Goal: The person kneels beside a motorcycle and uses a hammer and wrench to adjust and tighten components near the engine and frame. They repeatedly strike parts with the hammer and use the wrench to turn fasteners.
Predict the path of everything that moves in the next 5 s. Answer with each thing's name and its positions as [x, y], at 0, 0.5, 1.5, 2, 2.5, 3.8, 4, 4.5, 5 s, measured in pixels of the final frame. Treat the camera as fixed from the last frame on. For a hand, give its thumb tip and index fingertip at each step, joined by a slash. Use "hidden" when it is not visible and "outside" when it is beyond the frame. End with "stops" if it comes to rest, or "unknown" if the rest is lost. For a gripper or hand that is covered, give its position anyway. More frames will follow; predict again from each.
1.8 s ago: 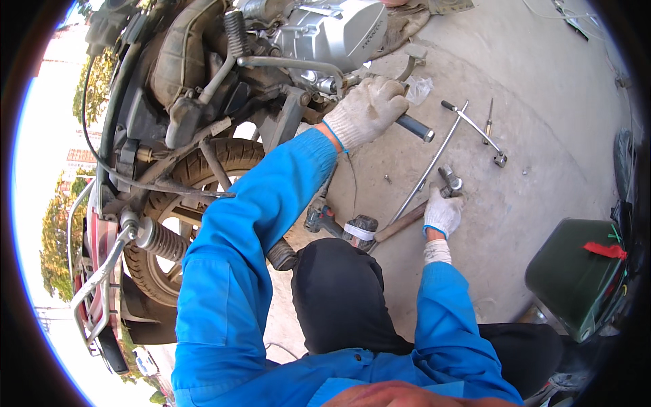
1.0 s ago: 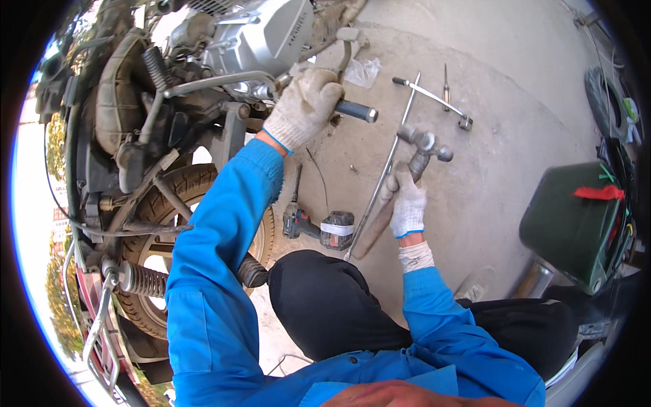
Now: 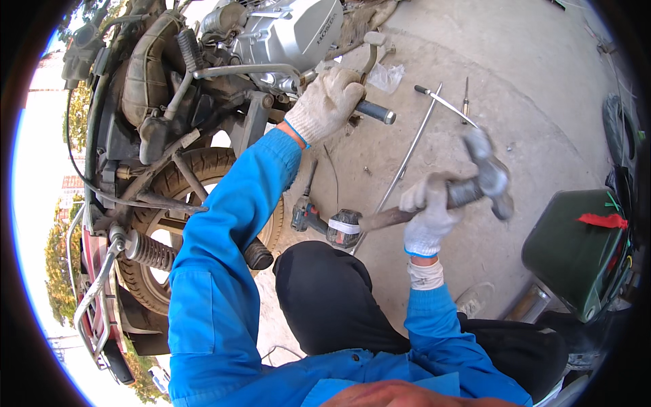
ball-peen hammer with wooden handle: [448, 197] [434, 196] [444, 190] [439, 180] [434, 201] [443, 189] [438, 197] [412, 177] [438, 191]
dark steel chisel: [366, 108] [361, 108] [365, 107] [370, 122] [370, 163] [366, 114] stops
left hand: [354, 101]/[359, 92] [350, 100]/[357, 90] [352, 101]/[357, 91] [356, 120]/[366, 114] [367, 158]/[387, 151] [364, 112]/[373, 103] stops
right hand: [424, 172]/[423, 179] [415, 176]/[416, 179] [416, 172]/[418, 176] [424, 168]/[424, 180] [431, 182]/[430, 191] [423, 176]/[425, 181] [406, 179]/[410, 184] [385, 181]/[389, 186] [410, 176]/[413, 187]

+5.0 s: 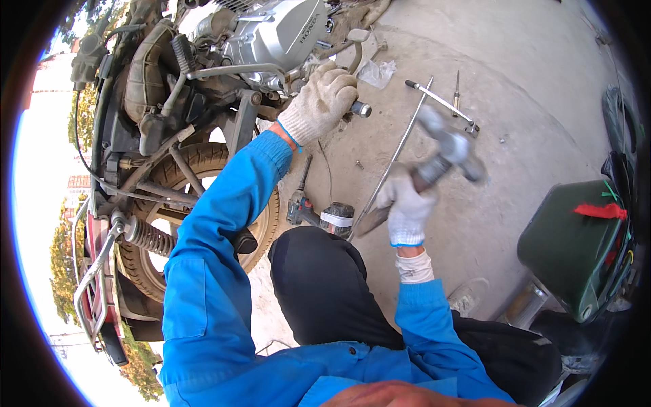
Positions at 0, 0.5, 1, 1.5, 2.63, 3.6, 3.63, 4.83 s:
ball-peen hammer with wooden handle: [419, 180] [431, 189] [401, 167] [445, 202] [340, 217] [340, 217] [340, 217] [339, 136]
dark steel chisel: [354, 107] [356, 107] [357, 107] [379, 163] [372, 167] stops
left hand: [348, 103]/[353, 95] [348, 104]/[353, 95] [348, 104]/[355, 97] [365, 150]/[365, 129] [241, 59]/[247, 59] [233, 61]/[229, 56] [233, 60]/[228, 56] [214, 62]/[209, 62]
right hand: [391, 166]/[395, 177] [397, 169]/[396, 181] [379, 168]/[382, 178] [449, 173]/[467, 177] [318, 73]/[314, 62] [401, 68]/[419, 58] [415, 92]/[436, 87] [305, 145]/[311, 151]

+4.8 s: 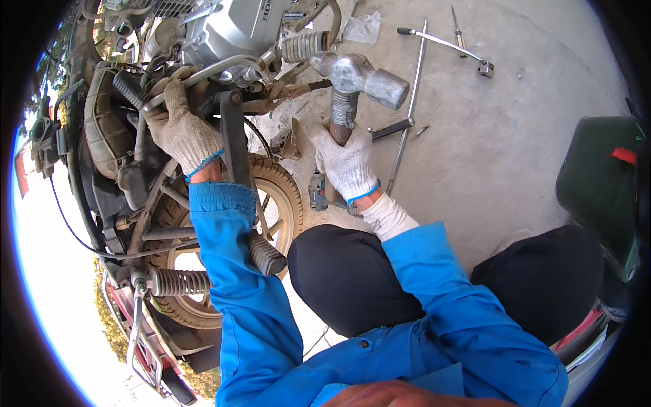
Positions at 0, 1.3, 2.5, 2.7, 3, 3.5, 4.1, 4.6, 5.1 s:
ball-peen hammer with wooden handle: [344, 117] [304, 104] [311, 107] [306, 103] [304, 102] [316, 109] [371, 128] [416, 140] [422, 140]
old dull kick-start lever: [198, 77] [199, 78] [201, 77] [199, 77] [198, 78] [198, 78] [194, 80] [254, 80] [370, 120]
left hand: [172, 79]/[167, 81] [171, 82]/[168, 83] [170, 81]/[168, 84] [173, 80]/[168, 84] [173, 80]/[168, 83] [173, 80]/[168, 83] [203, 67]/[205, 62] [290, 86]/[296, 81] [365, 149]/[364, 137]
right hand: [307, 131]/[316, 135] [291, 124]/[303, 120] [293, 118]/[305, 112] [295, 119]/[306, 116] [295, 116]/[308, 115] [296, 118]/[307, 113] [353, 139]/[360, 145] [407, 136]/[419, 141] [465, 60]/[465, 51]

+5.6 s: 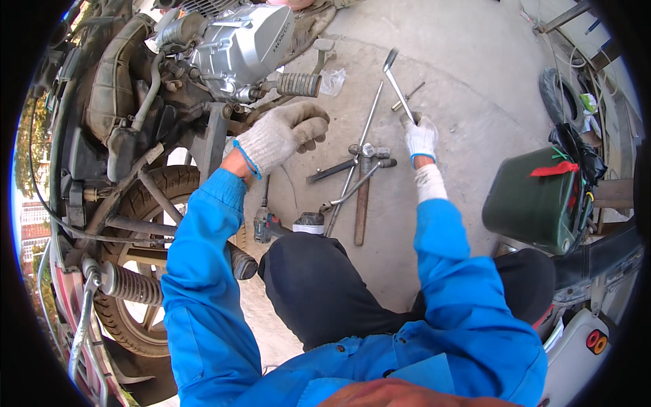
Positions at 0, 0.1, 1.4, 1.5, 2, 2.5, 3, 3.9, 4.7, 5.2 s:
shiny chrome kick-start lever: [400, 95] [398, 75] [225, 116] [226, 115] [227, 111] [234, 113] [242, 115] [230, 115] [239, 120] [236, 130]
left hand: [323, 126]/[322, 123] [322, 108]/[319, 97] [187, 103]/[182, 85] [189, 104]/[181, 86] [190, 90]/[192, 81] [199, 92]/[205, 83] [191, 84]/[200, 99] [189, 76]/[203, 77] [185, 85]/[195, 76] [180, 77]/[183, 80]
right hand: [401, 116]/[405, 113] [387, 108]/[391, 104] [291, 127]/[284, 109] [291, 125]/[284, 108] [284, 124]/[279, 108] [301, 117]/[288, 114] [307, 117]/[288, 119] [288, 129]/[268, 139] [283, 138]/[286, 118] [269, 152]/[271, 151]

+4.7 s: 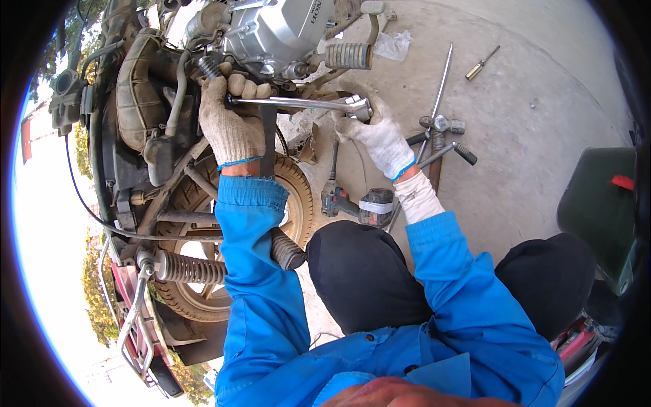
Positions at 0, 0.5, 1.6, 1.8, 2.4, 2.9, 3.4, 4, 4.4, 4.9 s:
shiny chrome kick-start lever: [287, 102] [284, 112] [288, 111] [289, 110] [294, 116] [293, 115] [279, 125] [295, 97] [300, 102] [292, 106]
left hand: [218, 77]/[227, 66] [207, 74]/[212, 75] [220, 77]/[232, 63] [229, 73]/[242, 60] [224, 90]/[236, 104] [224, 96]/[225, 113] [192, 110]/[203, 121] [199, 92]/[226, 80] [203, 81]/[223, 93] [194, 85]/[218, 88]
right hand: [337, 118]/[341, 93] [324, 133]/[329, 129] [356, 99]/[330, 120] [359, 103]/[332, 118] [364, 99]/[347, 113] [356, 111]/[337, 104] [352, 135]/[334, 124] [348, 127]/[358, 96] [345, 134]/[365, 100] [342, 140]/[350, 110]

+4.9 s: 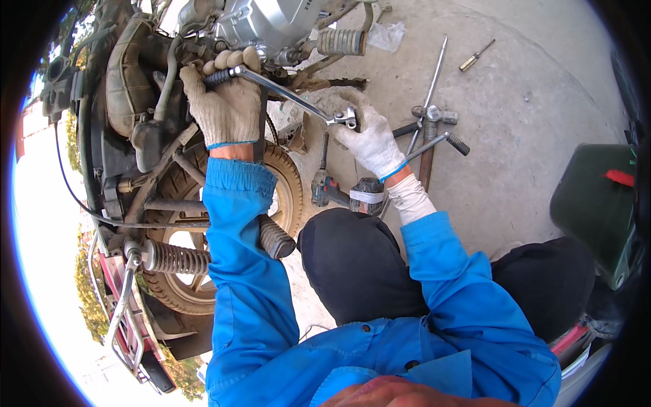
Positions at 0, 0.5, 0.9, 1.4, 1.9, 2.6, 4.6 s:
shiny chrome kick-start lever: [283, 92] [283, 81] [294, 83] [304, 86] [299, 77] [300, 81] [251, 75]
left hand: [185, 71]/[208, 73] [192, 63]/[211, 55] [208, 60]/[229, 54] [224, 57]/[242, 56] [211, 59]/[229, 52] [215, 59]/[230, 56] [204, 67]/[199, 55]
right hand: [334, 127]/[341, 97] [341, 122]/[341, 104] [376, 88]/[349, 104] [374, 89]/[358, 108] [368, 93]/[362, 90] [352, 112]/[369, 94] [321, 77]/[315, 70]

